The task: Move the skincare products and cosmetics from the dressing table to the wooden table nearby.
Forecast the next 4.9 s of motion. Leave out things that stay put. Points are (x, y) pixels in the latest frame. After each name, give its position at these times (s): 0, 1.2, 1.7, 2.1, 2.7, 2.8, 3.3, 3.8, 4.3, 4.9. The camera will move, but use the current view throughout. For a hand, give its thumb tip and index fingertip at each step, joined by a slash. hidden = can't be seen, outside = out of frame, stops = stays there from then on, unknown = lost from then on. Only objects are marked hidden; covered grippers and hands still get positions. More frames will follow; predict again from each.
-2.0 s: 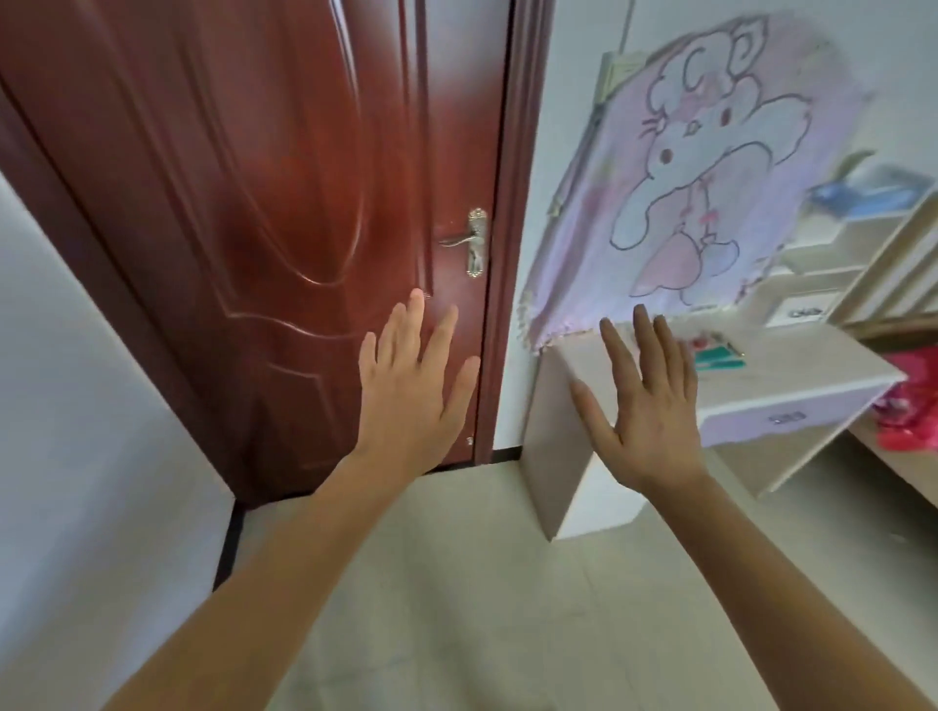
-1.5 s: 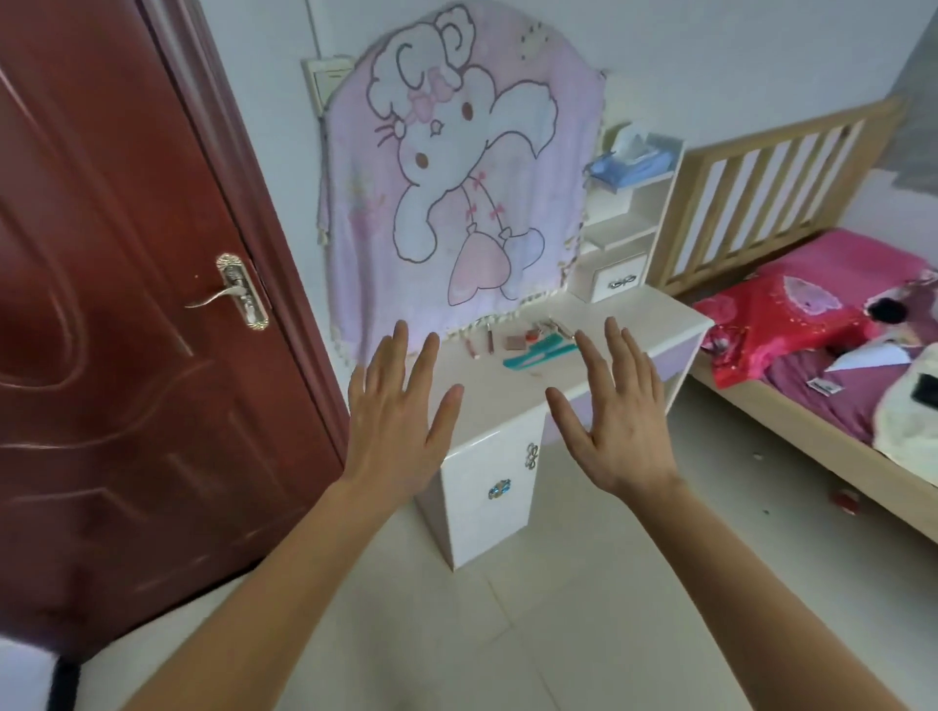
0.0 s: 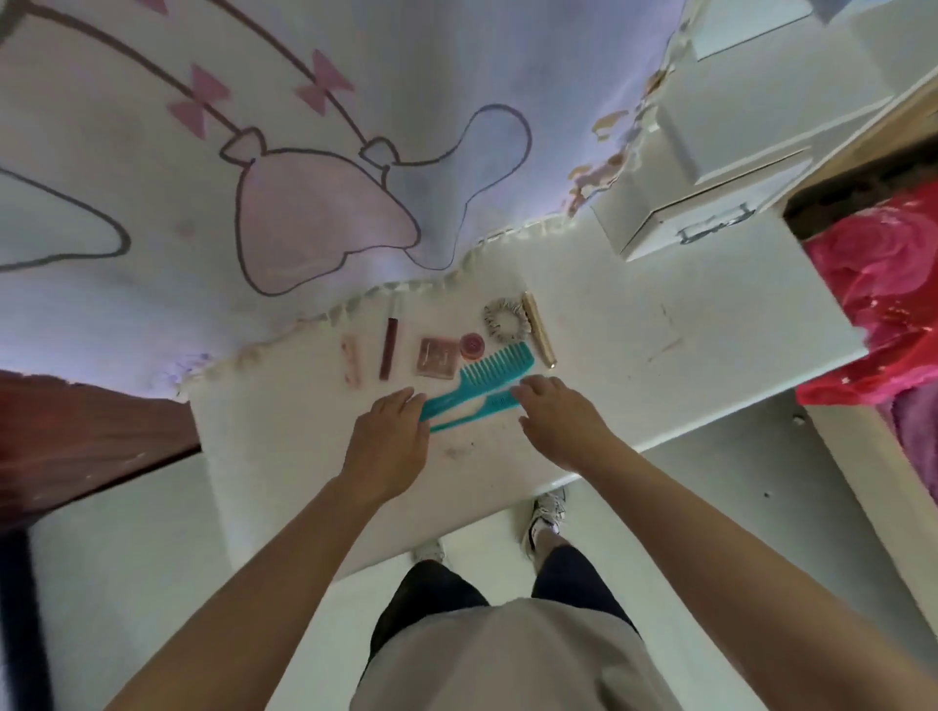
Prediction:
teal wide-tooth comb: (478, 380) (264, 363) outside outside outside outside outside outside outside outside
teal tail comb: (484, 410) (423, 334) (261, 541) outside outside outside outside outside outside outside
left hand: (425, 419)/(421, 390) (254, 446)/(248, 437) outside outside outside outside outside outside outside outside
right hand: (524, 412)/(516, 387) (451, 378)/(426, 343) (248, 567)/(254, 560) outside outside outside outside outside outside outside

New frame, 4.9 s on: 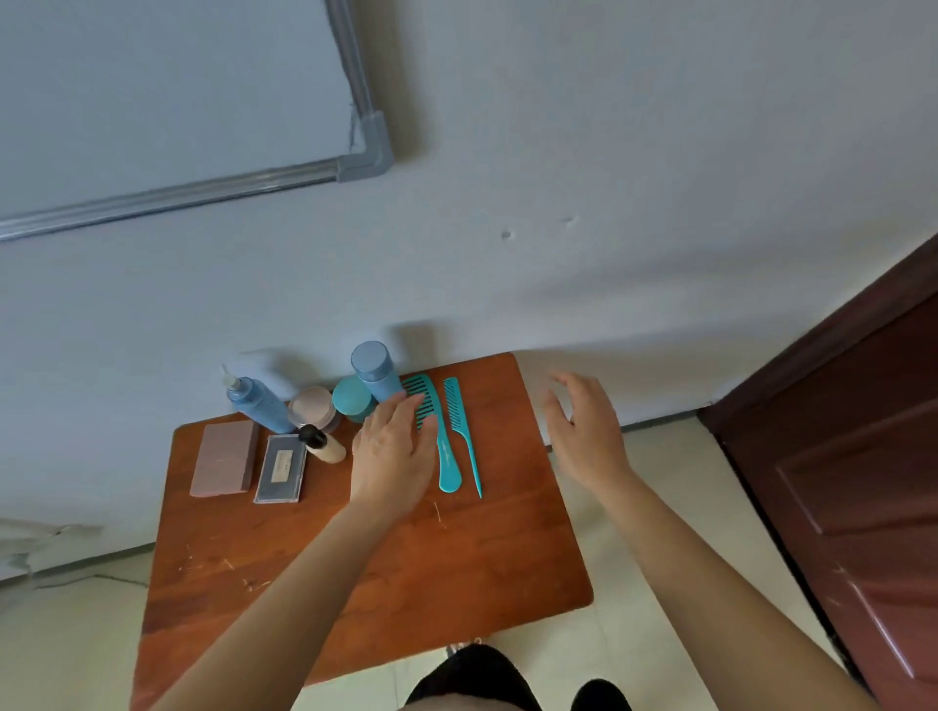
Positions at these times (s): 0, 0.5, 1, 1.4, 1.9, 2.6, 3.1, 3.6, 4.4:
left hand: (431, 415)/(422, 396) outside unknown
right hand: (546, 388)/(548, 371) outside unknown

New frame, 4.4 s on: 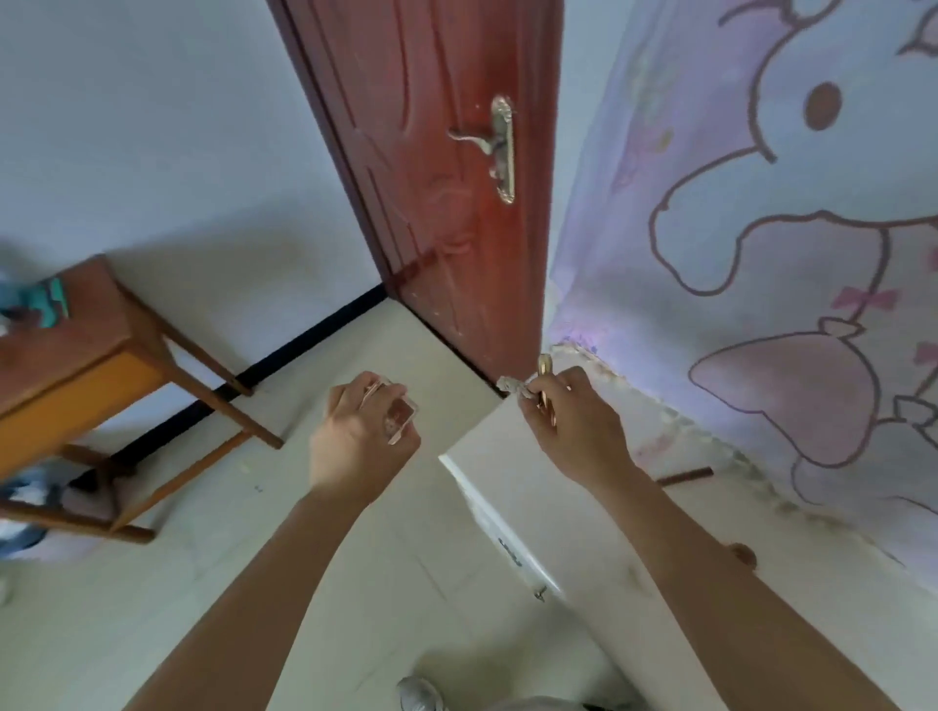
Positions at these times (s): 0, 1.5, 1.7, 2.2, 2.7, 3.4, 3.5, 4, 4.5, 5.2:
small square pink compact: (393, 413) outside outside outside outside outside stops
beige scrunchie: (514, 387) outside outside outside outside stops
gold cosmetic tube: (547, 388) outside outside outside outside outside stops
left hand: (406, 426)/(403, 396) outside outside outside outside outside outside outside (58, 265)/(71, 213) (501, 378)/(539, 332)
right hand: (526, 402)/(533, 401) outside outside outside outside outside outside outside (75, 315)/(97, 274) (566, 484)/(661, 495)

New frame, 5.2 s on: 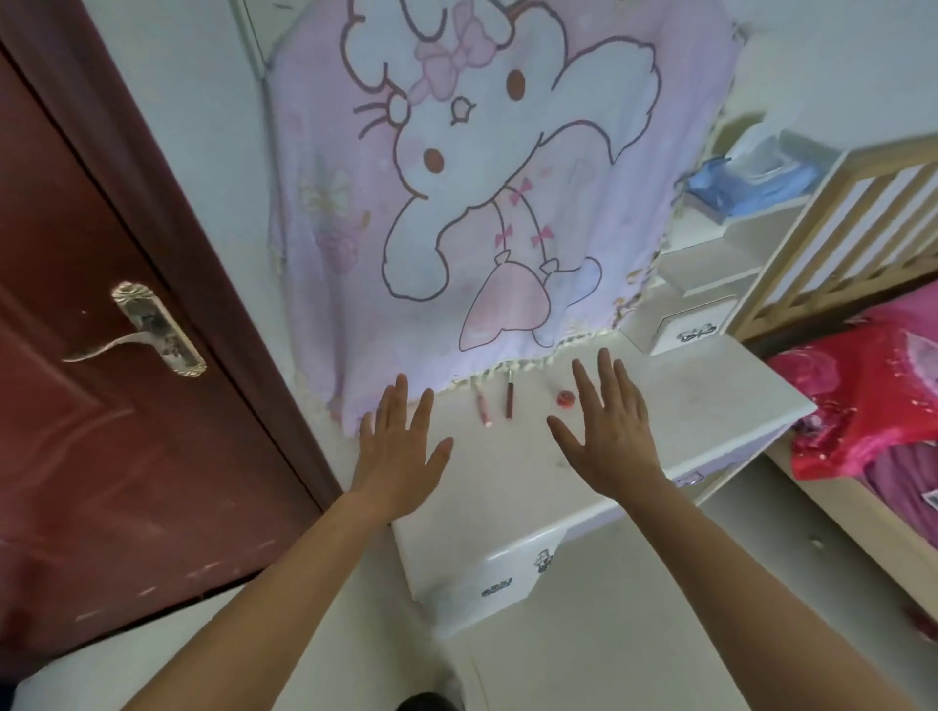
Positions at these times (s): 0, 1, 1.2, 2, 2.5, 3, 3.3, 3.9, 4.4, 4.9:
pink lip balm tube: (484, 409) (484, 409) (484, 409) (454, 436) (456, 437) (397, 434) (356, 538) hidden hidden hidden
dark red lip gloss with silver cap: (509, 396) (509, 396) (509, 396) (524, 420) (550, 422) (499, 381) (462, 451) outside hidden hidden
small round red pot: (564, 399) hidden hidden hidden hidden (511, 370) (486, 419) outside hidden hidden
left hand: (445, 435)/(421, 387) (501, 416)/(487, 396) (493, 420)/(483, 402) (451, 458)/(458, 446) (456, 458)/(462, 445) (415, 465)/(411, 442) (382, 576)/(372, 546) unknown
right hand: (555, 421)/(581, 368) (543, 401)/(536, 380) (524, 405)/(515, 381) (518, 431)/(517, 424) (548, 426)/(545, 419) (494, 360)/(493, 365) (458, 419)/(454, 424) outside unknown

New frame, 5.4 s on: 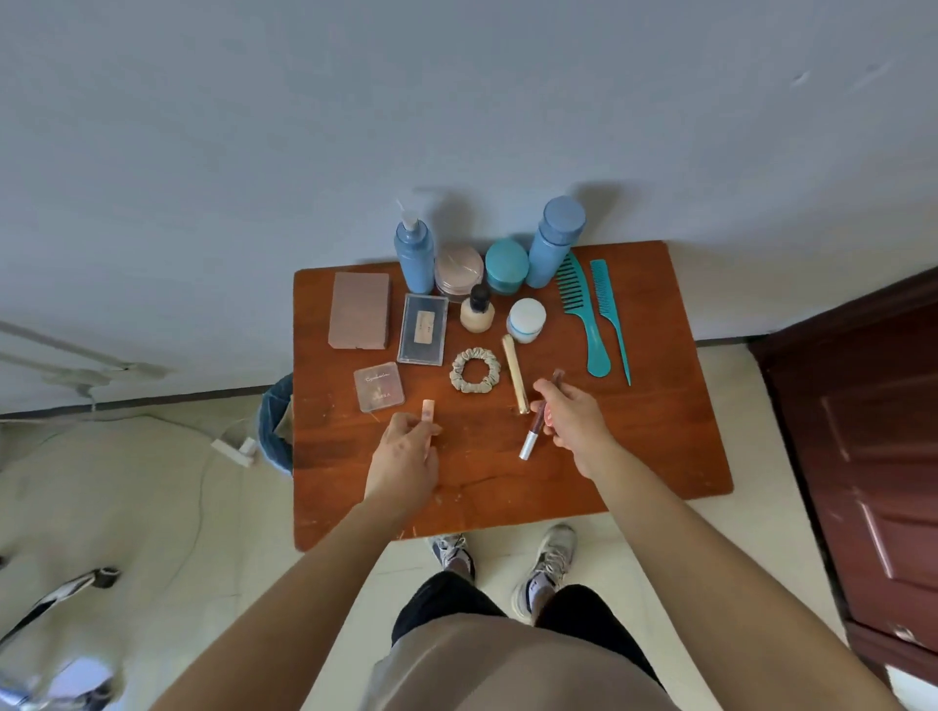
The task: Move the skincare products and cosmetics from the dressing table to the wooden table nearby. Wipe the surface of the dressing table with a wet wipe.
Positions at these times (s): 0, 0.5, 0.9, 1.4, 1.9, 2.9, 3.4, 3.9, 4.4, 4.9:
pink lip balm tube: (427, 416) (429, 394) (431, 394) (488, 454) hidden hidden hidden hidden hidden hidden
dark red lip gloss with silver cap: (539, 419) (525, 388) (525, 388) (525, 388) hidden hidden hidden hidden hidden hidden
small round red pot: (550, 421) (565, 392) (575, 396) (644, 442) hidden hidden hidden hidden hidden hidden
left hand: (432, 442)/(439, 424) (439, 421)/(437, 404) (444, 409)/(432, 380) (609, 240)/(578, 176) outside unknown
right hand: (542, 380)/(534, 392) (547, 391)/(559, 375) (562, 389)/(574, 353) (824, 287)/(870, 229) outside unknown

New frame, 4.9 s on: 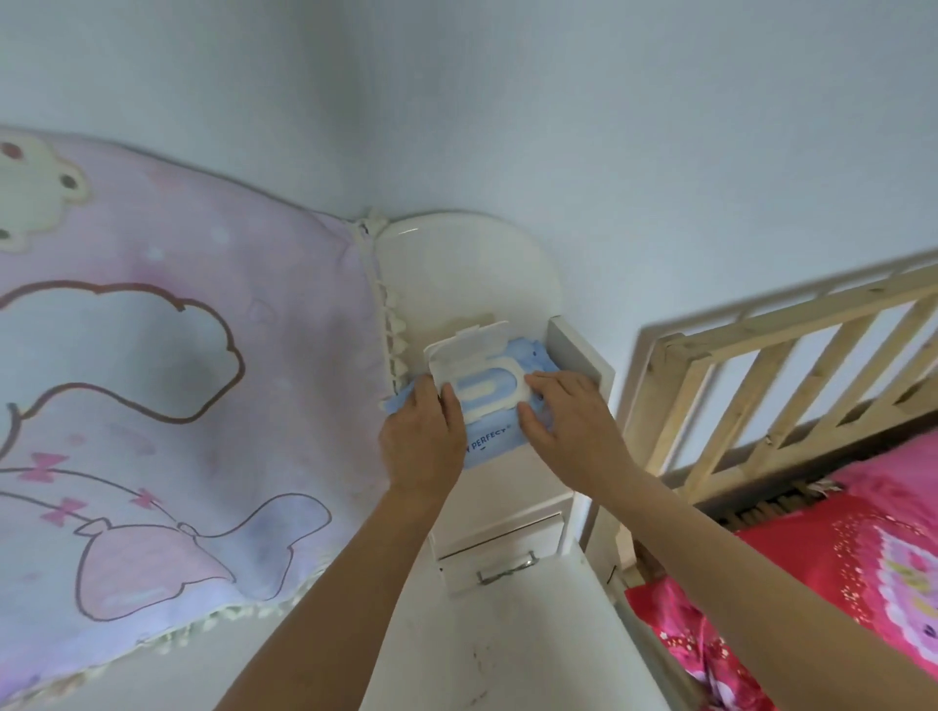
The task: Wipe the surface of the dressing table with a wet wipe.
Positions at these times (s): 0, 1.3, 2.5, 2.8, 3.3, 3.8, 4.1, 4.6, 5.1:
white wet wipe: hidden hidden (504, 314) (536, 366) (595, 548) (546, 604) (559, 674) outside (570, 666)
left hand: (444, 388)/(436, 405) (437, 399)/(430, 402) (436, 407)/(423, 391) (471, 401)/(450, 382) (529, 448)/(487, 381) (464, 610)/(407, 561) (510, 701)/(453, 632) (521, 710)/outside (532, 683)/(521, 655)
right hand: (525, 404)/(529, 383) (473, 390)/(475, 382) (537, 228)/(533, 240) (589, 280)/(580, 292) (603, 475)/(590, 475) (553, 556)/(546, 563) (549, 596)/(539, 610) (601, 621)/(601, 633) (601, 626)/(614, 592)

